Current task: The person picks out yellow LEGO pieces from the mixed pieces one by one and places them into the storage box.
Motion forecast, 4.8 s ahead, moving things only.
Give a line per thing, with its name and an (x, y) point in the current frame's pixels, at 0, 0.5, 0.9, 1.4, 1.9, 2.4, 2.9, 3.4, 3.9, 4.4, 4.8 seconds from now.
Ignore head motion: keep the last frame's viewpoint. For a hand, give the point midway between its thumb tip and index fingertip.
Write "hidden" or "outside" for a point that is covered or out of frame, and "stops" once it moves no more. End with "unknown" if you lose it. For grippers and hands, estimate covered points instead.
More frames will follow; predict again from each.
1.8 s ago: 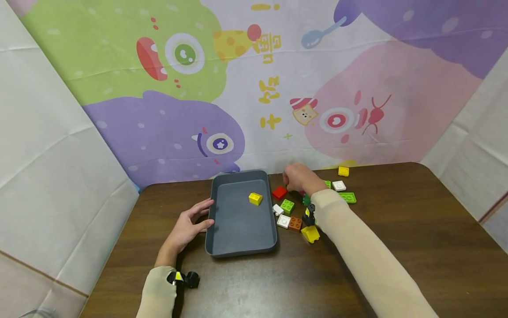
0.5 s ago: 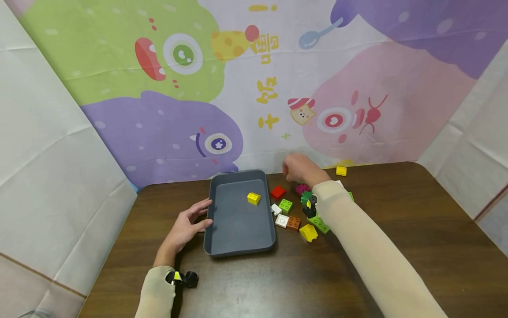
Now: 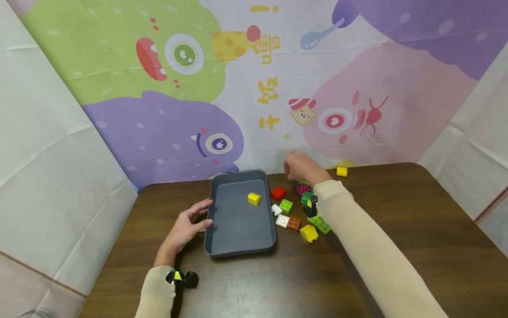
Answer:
yellow wedge-shaped LEGO brick: hidden hidden hidden (280, 176) (274, 178) (271, 178) (266, 182) (261, 185) (256, 190) (250, 196) (246, 196)
right hand: (285, 176) (283, 177) (282, 179) (278, 182) (273, 183) (269, 183) (262, 185) (258, 188) (252, 192) (247, 196) (243, 198)

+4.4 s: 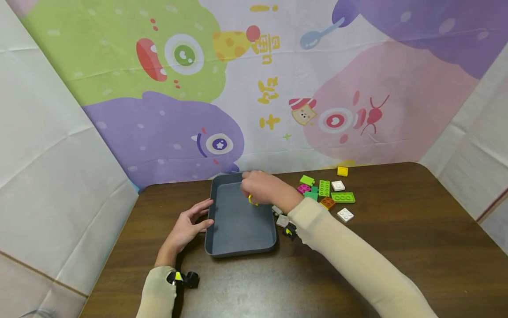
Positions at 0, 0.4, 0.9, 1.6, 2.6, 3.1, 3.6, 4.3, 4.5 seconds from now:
yellow wedge-shaped LEGO brick: (251, 196) (247, 196) (246, 199) (246, 209) (247, 218) (247, 218) (249, 219) stops
right hand: (247, 196) (244, 198) (244, 203) (246, 214) (250, 222) (250, 223) (248, 224) stops

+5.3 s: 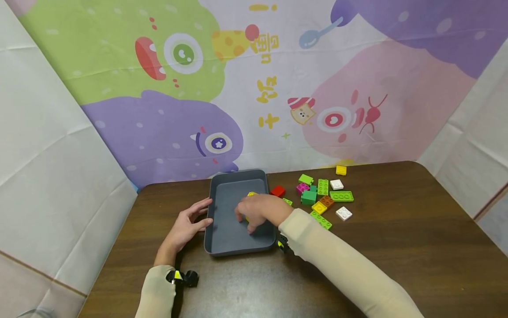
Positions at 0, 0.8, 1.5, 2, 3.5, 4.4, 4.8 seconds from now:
right hand: (243, 224) (242, 212) (236, 209) (230, 210) (246, 220) (260, 222) (271, 217)

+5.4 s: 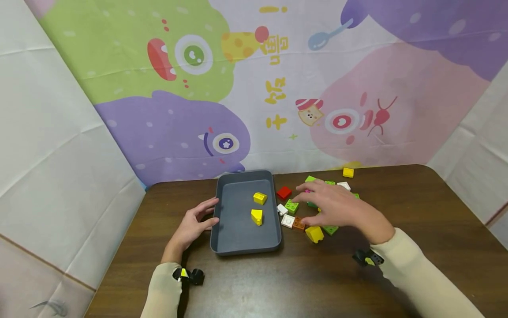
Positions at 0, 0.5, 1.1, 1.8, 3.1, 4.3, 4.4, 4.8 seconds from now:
right hand: (293, 212) (301, 219) (304, 228) (303, 234) (305, 240) (307, 239) (307, 239) (309, 235)

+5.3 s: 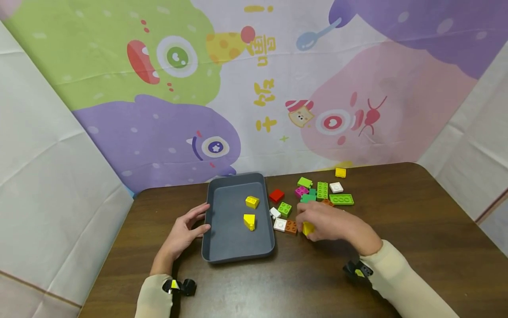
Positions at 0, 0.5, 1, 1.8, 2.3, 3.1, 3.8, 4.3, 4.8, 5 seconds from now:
large yellow LEGO brick: (308, 228) (306, 222) (303, 217) (300, 210) (301, 209) (298, 205) (293, 202) (286, 200) (280, 200) (276, 200)
right hand: (299, 233) (296, 225) (293, 219) (291, 211) (292, 209) (288, 205) (284, 204) (276, 201) (270, 201) (267, 201)

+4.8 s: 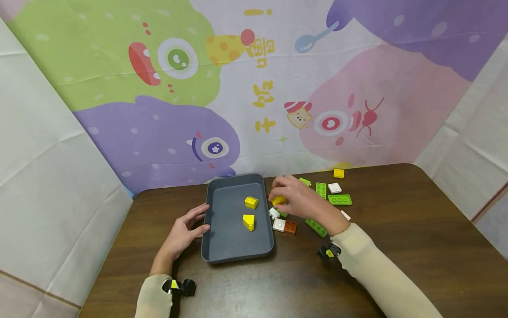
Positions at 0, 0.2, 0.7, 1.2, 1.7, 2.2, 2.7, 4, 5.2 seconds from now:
large yellow LEGO brick: (279, 201) (275, 200) (268, 200) (261, 201) (255, 200) (249, 196) (241, 190) (234, 200) (237, 215)
right hand: (270, 201) (267, 201) (259, 202) (252, 203) (248, 202) (243, 200) (234, 195) (230, 206) (234, 221)

